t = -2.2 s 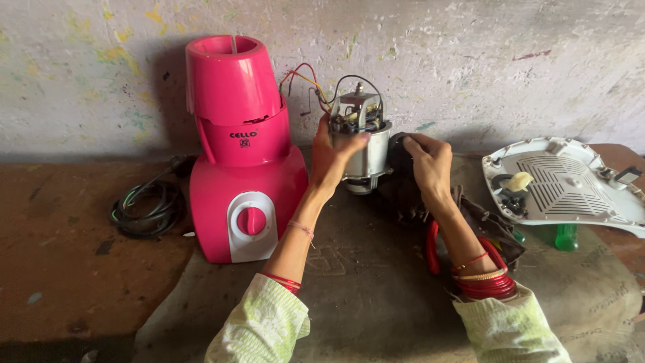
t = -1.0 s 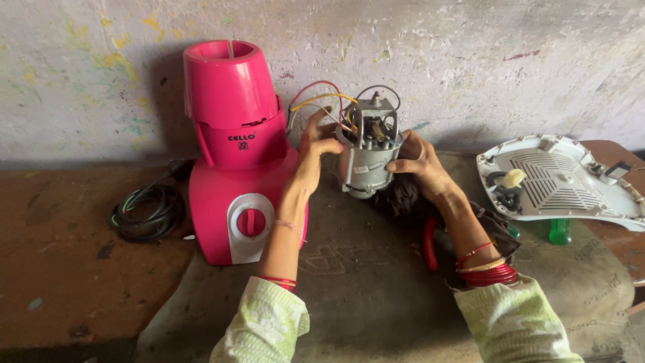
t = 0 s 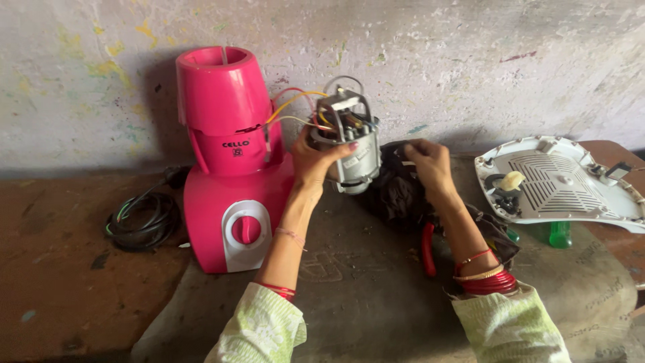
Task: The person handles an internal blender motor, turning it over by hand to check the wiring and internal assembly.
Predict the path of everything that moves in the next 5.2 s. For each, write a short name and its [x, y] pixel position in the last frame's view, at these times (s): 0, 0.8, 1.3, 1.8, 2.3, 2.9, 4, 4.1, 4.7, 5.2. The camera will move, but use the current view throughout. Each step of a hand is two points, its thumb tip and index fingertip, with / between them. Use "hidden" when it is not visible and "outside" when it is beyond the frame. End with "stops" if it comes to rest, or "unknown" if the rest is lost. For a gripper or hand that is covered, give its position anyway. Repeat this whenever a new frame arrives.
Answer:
dark brown cloth: [403, 190] [401, 191] [399, 178] [433, 198] [439, 202] [435, 200] [397, 185] [436, 203] stops
left hand: [354, 146]/[334, 122] [333, 136]/[323, 117] [347, 144]/[329, 126] [342, 142]/[325, 124] [343, 145]/[325, 124] [349, 144]/[328, 126] [356, 150]/[330, 127] [357, 150]/[329, 128] [358, 150]/[332, 129] [351, 146]/[323, 127]
right hand: [405, 145]/[401, 144] [410, 151]/[415, 148] [426, 129]/[425, 127] [373, 149]/[372, 130] [373, 152]/[367, 136] [361, 166]/[351, 150] [416, 146]/[407, 139] [393, 151]/[387, 142] [391, 151]/[386, 145] [400, 161]/[393, 154]

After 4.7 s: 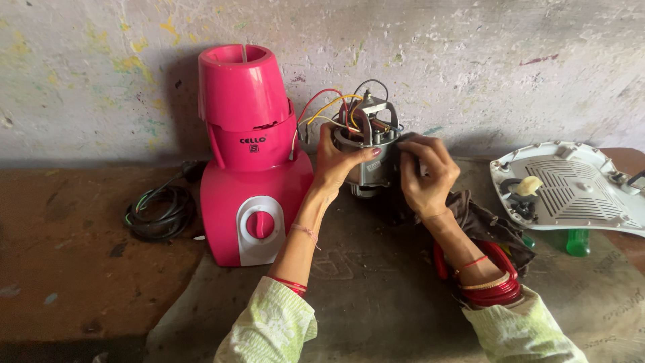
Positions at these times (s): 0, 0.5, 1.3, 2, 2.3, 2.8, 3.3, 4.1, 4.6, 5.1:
silver blender motor with wires: [369, 149] [362, 148] [357, 149] [354, 146] [356, 147] [358, 147] [367, 149] [390, 162] [386, 163] [391, 159]
dark brown cloth: [456, 209] [454, 208] [456, 209] [448, 203] [461, 210] [455, 208] [458, 211] [441, 169] [418, 187] [424, 184]
left hand: [375, 151]/[349, 129] [367, 147]/[340, 127] [359, 141]/[332, 129] [357, 141]/[330, 131] [358, 141]/[330, 129] [362, 148]/[338, 127] [370, 155]/[346, 128] [386, 180]/[379, 128] stops
right hand: [409, 153]/[405, 147] [418, 164]/[411, 156] [392, 187]/[386, 180] [365, 210]/[359, 197] [393, 181]/[394, 178] [388, 165]/[380, 153] [402, 150]/[407, 142] [467, 86]/[472, 81] [403, 110]/[401, 102] [464, 107]/[450, 113]

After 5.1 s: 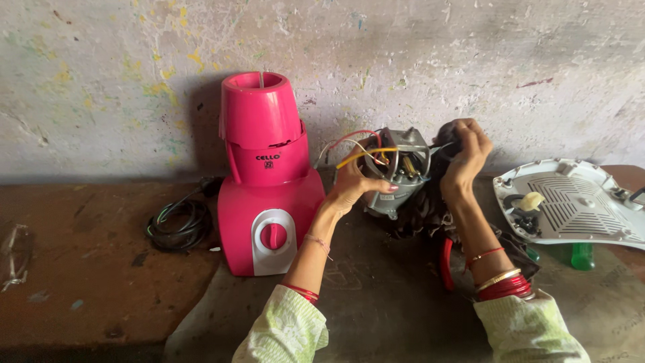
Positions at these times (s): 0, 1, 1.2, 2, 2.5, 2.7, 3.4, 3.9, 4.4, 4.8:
left hand: [391, 190]/[384, 144] [382, 183]/[374, 145] [381, 183]/[373, 142] [399, 184]/[382, 136] [396, 181]/[377, 132] [397, 183]/[380, 135] stops
right hand: [464, 125]/[452, 131] [385, 131]/[385, 124] [396, 124]/[389, 122] [399, 127]/[394, 130] [398, 125]/[395, 128] [399, 128]/[397, 129] [398, 130]/[394, 129] [398, 126]/[396, 129] [404, 124]/[392, 125] [399, 125]/[395, 128]

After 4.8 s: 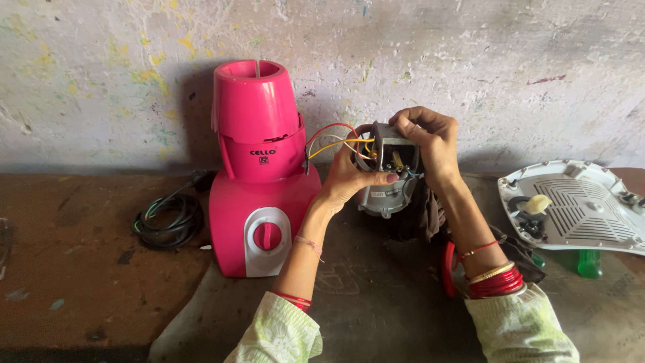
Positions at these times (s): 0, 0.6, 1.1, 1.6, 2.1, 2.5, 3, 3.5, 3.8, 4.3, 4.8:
silver blender motor with wires: [388, 171] [388, 171] [387, 171] [386, 169] [367, 164] [370, 163] [373, 166] [388, 168] [376, 173] [376, 164] [381, 165]
left hand: [395, 181]/[379, 133] [397, 178]/[365, 120] [395, 175]/[371, 120] [390, 169]/[374, 123] [371, 153]/[350, 123] [375, 155]/[351, 120] [373, 164]/[353, 119] [396, 170]/[372, 122] [361, 140]/[369, 123] [376, 153]/[365, 121] [391, 161]/[357, 119]
right hand: [401, 120]/[395, 123] [396, 124]/[393, 121] [389, 128]/[394, 125] [404, 115]/[396, 115] [389, 155]/[392, 140] [395, 153]/[395, 146] [448, 121]/[443, 100] [472, 109]/[462, 95] [356, 153]/[367, 124] [357, 165]/[352, 136] [407, 114]/[403, 110]

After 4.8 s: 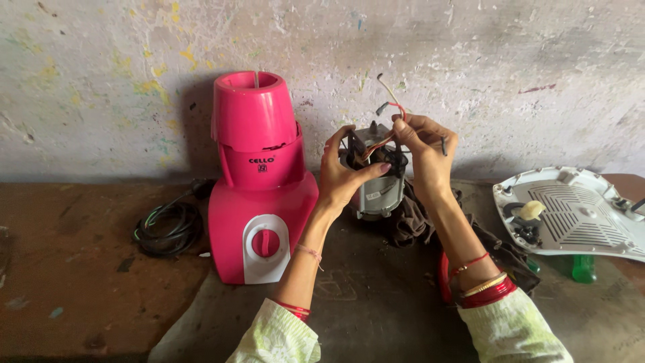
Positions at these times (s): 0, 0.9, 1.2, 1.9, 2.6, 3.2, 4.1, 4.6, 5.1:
silver blender motor with wires: [376, 173] [374, 180] [375, 178] [376, 180] [384, 180] [381, 192] [383, 183] stops
left hand: [386, 169]/[352, 129] [362, 146]/[361, 137] [365, 145]/[364, 133] [372, 147]/[376, 134] [369, 142]/[380, 121] [358, 142]/[375, 128] [375, 143]/[382, 133] [374, 146]/[373, 131] [362, 143]/[361, 121]
right hand: [400, 124]/[396, 120] [395, 129]/[392, 130] [407, 121]/[399, 122] [359, 156]/[366, 135] [409, 128]/[413, 119] [355, 152]/[363, 118] [391, 128]/[387, 126] [402, 123]/[411, 103] [386, 137]/[379, 127]

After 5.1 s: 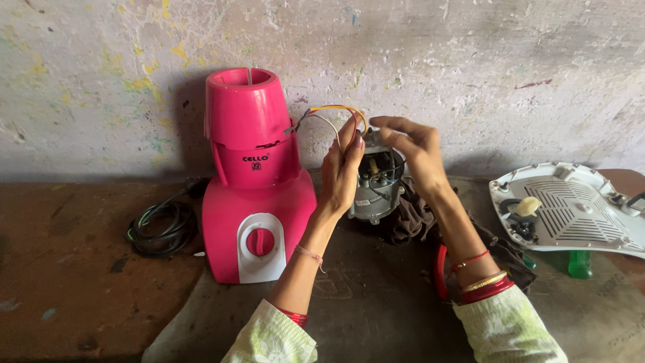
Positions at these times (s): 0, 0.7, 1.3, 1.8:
left hand: [359, 140]/[358, 117] [383, 166]/[346, 121] [404, 194]/[350, 118] [400, 193]/[360, 124]
right hand: [383, 133]/[376, 124] [394, 128]/[394, 130] [397, 124]/[398, 126] [401, 122]/[395, 122]

